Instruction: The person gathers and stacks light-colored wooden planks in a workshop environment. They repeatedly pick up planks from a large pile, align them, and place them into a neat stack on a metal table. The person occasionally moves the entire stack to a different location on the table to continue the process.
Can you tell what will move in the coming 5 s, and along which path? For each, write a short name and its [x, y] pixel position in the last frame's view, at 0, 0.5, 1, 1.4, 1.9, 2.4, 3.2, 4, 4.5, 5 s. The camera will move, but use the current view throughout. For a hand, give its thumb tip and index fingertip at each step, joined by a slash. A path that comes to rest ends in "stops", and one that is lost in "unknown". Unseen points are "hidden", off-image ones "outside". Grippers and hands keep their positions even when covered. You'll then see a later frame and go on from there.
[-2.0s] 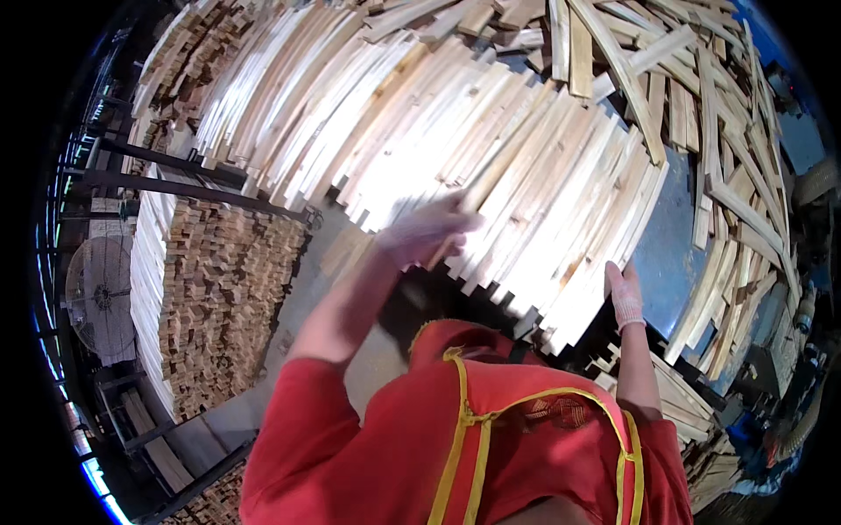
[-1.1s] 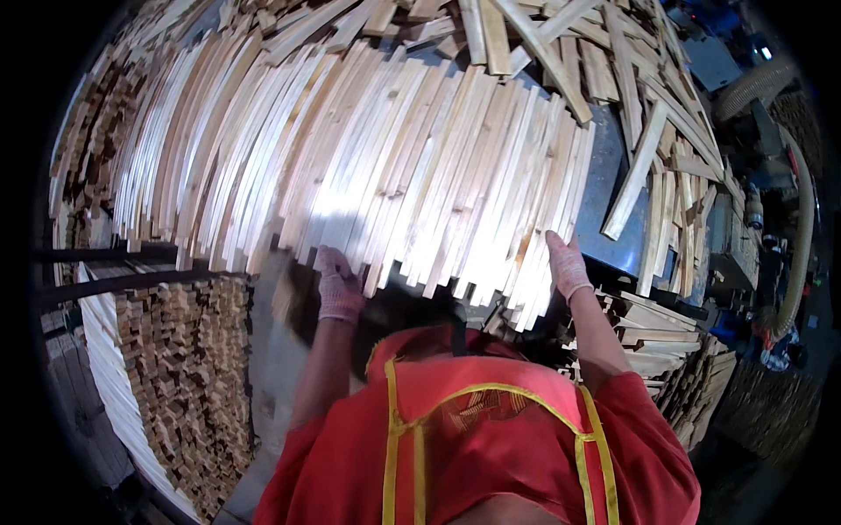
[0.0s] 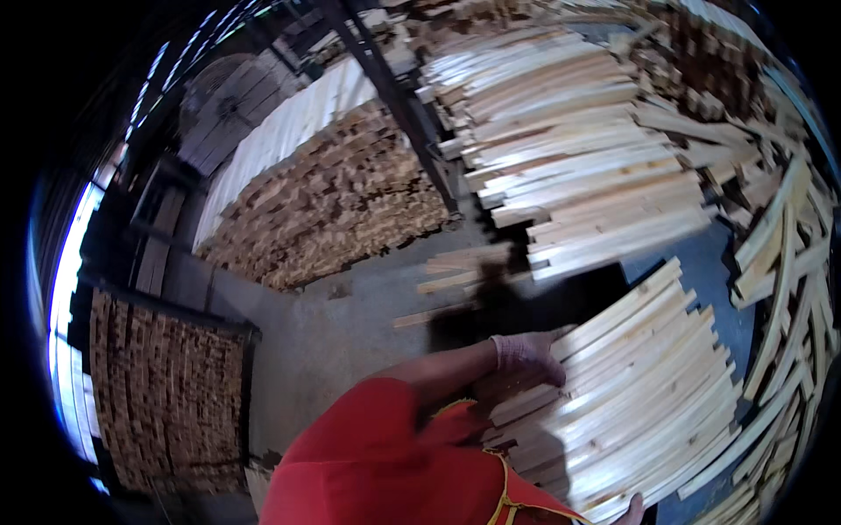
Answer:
wide bundle of pale planks: [631, 400] [546, 368] [249, 217] [198, 195] [216, 208] [216, 206] [222, 203] [216, 203] [236, 175] [236, 175]
small bunch of pale planks: hidden hidden hidden hidden hidden [229, 188] [228, 182] [226, 182] [223, 188] [196, 215]
left hand: [567, 383]/[586, 332] [432, 372]/[456, 288] [207, 289]/[212, 241] [174, 254]/[173, 236] [197, 228]/[197, 236] [200, 218]/[197, 223] [204, 225]/[205, 225] [211, 196]/[207, 194] [215, 185]/[221, 182] [195, 223]/[192, 222]
right hand: [626, 499]/[623, 497] [616, 485]/[610, 475] [369, 303]/[407, 264] [246, 187]/[264, 171] [225, 193]/[248, 175] [221, 197]/[245, 179] [222, 192]/[228, 169] [221, 193]/[232, 166] [219, 192]/[233, 172] [196, 231]/[200, 214]

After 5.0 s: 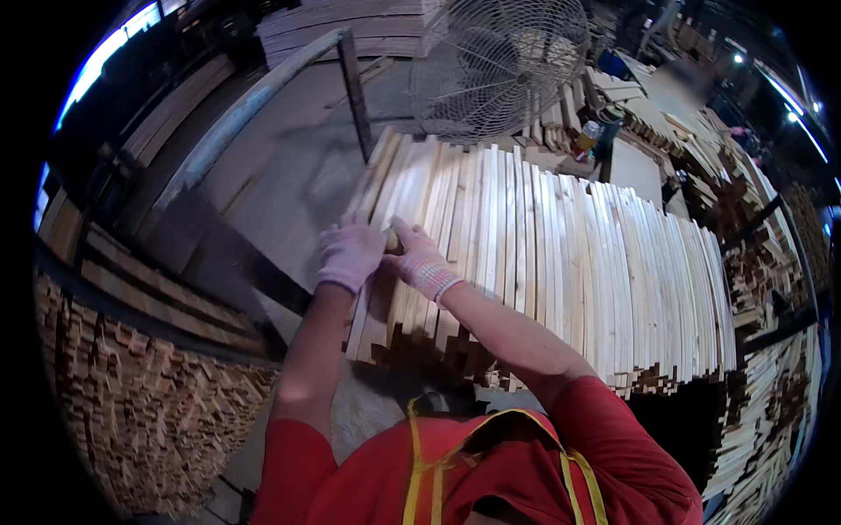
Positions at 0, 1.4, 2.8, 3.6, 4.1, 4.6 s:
row of pale planks: hidden [757, 496] [727, 448] [717, 449] [720, 446] [730, 447]
pale wooden plank: hidden hidden [730, 418] [741, 404] [737, 407] hidden
left hand: [378, 233]/[361, 218] [640, 414]/[673, 386] [712, 415]/[701, 418] [721, 425]/[716, 417] [719, 435]/[710, 424] [738, 444]/[738, 423]

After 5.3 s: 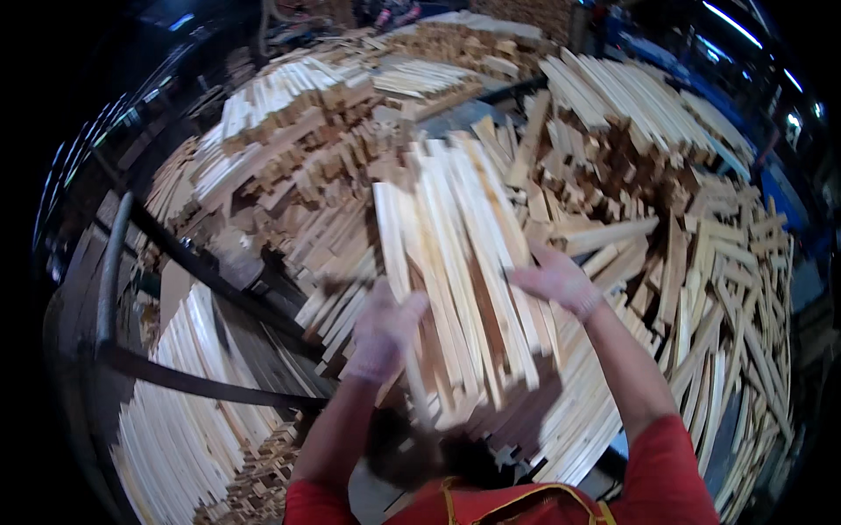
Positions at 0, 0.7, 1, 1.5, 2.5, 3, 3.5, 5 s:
pale wooden plank: hidden [682, 369] [684, 381] [669, 403] [643, 375] [691, 394] [633, 389] hidden
pale wooden plank: hidden [682, 476] [682, 476] [682, 476] [691, 466] [699, 469] [685, 448] [659, 404]
left hand: [421, 304]/[402, 293] [540, 450]/[552, 412] [575, 468]/[592, 436] [601, 460]/[604, 430] [652, 379]/[642, 357] [697, 391]/[690, 379] [629, 412]/[632, 382] [616, 454]/[629, 425]
right hand: [506, 282]/[516, 258] [656, 396]/[683, 382] [670, 396]/[691, 377] [626, 462]/[651, 436] [658, 486]/[679, 470] [745, 434]/[759, 422] [739, 415]/[751, 401] [724, 388]/[721, 384]

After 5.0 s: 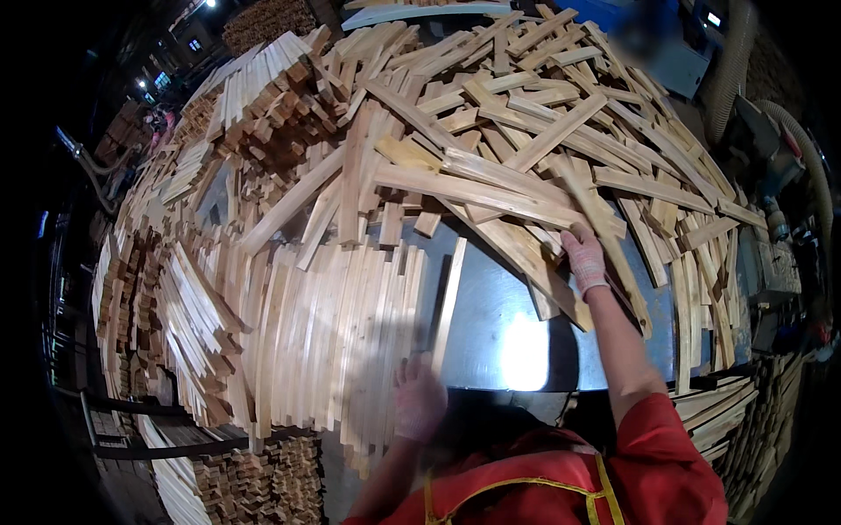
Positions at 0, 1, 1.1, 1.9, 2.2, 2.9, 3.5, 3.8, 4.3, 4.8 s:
pale wooden plank: [447, 312] [430, 315] [430, 315] hidden hidden hidden hidden hidden hidden hidden
pale wooden plank: [493, 197] [492, 241] [487, 241] [476, 366] [447, 338] [433, 336] hidden hidden hidden hidden
yellowish wooden plank: hidden hidden hidden [544, 277] [544, 277] [463, 316] [446, 321] hidden hidden hidden
pale wooden plank: [513, 177] [513, 177] [513, 177] [513, 177] [513, 177] [513, 177] [535, 188] [555, 287] [457, 325] [452, 321]
left hand: [439, 386]/[424, 352] [429, 356]/[417, 329] [429, 354]/[417, 328] [433, 372]/[418, 341] [459, 377]/[440, 344] [452, 361]/[441, 331] [446, 362]/[444, 335] [445, 364]/[443, 335] [459, 361]/[444, 333] [456, 368]/[447, 333]
right hand: [559, 236]/[561, 232] [530, 244]/[525, 244] [538, 237]/[532, 236] [466, 331]/[475, 326] [488, 317]/[497, 297] [459, 402]/[474, 377] [547, 199]/[545, 197] [564, 341]/[552, 326] [467, 407]/[460, 394] [500, 260]/[502, 233]

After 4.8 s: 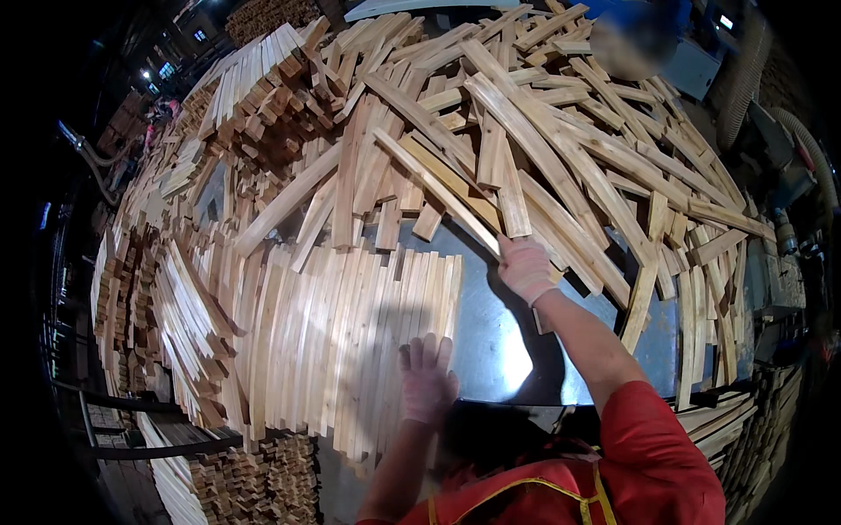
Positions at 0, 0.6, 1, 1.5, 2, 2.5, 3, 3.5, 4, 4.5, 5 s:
yellowish wooden plank: [440, 193] [464, 344] [454, 330] hidden hidden hidden hidden hidden hidden hidden hidden
yellowish wooden plank: [644, 276] [644, 276] [641, 296] [572, 330] [457, 347] hidden hidden hidden hidden hidden hidden
pale wooden plank: hidden hidden hidden hidden [492, 171] [495, 176] [498, 286] [464, 325] [462, 341] hidden hidden
pale wooden plank: hidden hidden [573, 216] [573, 216] [573, 216] [573, 216] [573, 216] [577, 243] [570, 272] [479, 333] [475, 323]
yellowish wooden plank: [460, 188] [460, 188] [460, 188] [460, 188] [460, 188] [460, 188] [460, 188] [460, 188] [460, 188] [460, 188] [488, 197]
left hand: [453, 375]/[445, 340] [471, 370]/[449, 334] [462, 368]/[451, 332] [494, 390]/[472, 347] [303, 388]/[288, 378] [462, 403]/[446, 374] [460, 398]/[448, 368] [468, 388]/[447, 353] [462, 400]/[464, 388] [477, 394]/[462, 371] [475, 395]/[465, 364]
right hand: [502, 265]/[504, 237] [475, 426]/[481, 397] [627, 349]/[645, 330] [499, 418]/[515, 390] [485, 409]/[492, 374] [496, 220]/[514, 183] [513, 395]/[527, 348] [532, 319]/[548, 296] [574, 351]/[581, 308] [491, 393]/[488, 369] [562, 262]/[563, 226]

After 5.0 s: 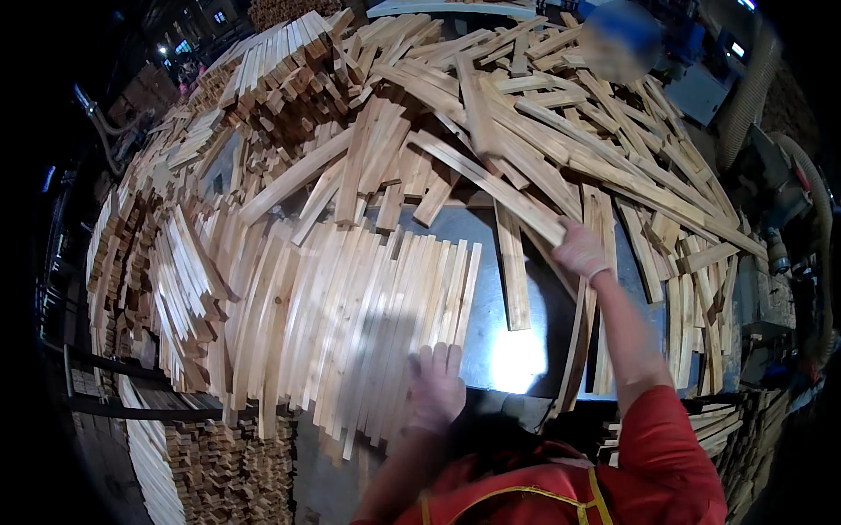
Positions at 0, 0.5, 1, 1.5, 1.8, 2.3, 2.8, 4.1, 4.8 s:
yellowish wooden plank: [489, 186] [503, 340] [479, 324] hidden hidden hidden hidden hidden hidden
pale wooden plank: [513, 262] [513, 262] [508, 252] [508, 284] [509, 271] hidden hidden hidden hidden
pale wooden plank: hidden hidden hidden [510, 253] [531, 269] [587, 250] [481, 325] [490, 339] hidden
knotty wooden plank: [582, 308] [582, 308] [582, 308] [582, 308] [582, 308] [582, 308] [582, 308] [614, 334] [544, 319]
left hand: [459, 381]/[452, 348] [480, 376]/[459, 340] [479, 385]/[465, 349] [479, 381]/[463, 342] [476, 383]/[462, 344] [480, 382]/[469, 343] [492, 383]/[478, 344] [494, 386]/[481, 348] [499, 387]/[491, 350]
right hand: [555, 257]/[558, 224] [502, 442]/[518, 409] [504, 309]/[524, 282] [540, 296]/[547, 280] [502, 311]/[524, 280] [616, 320]/[617, 279] [492, 403]/[492, 396] [580, 363]/[606, 346] [603, 302]/[627, 280]

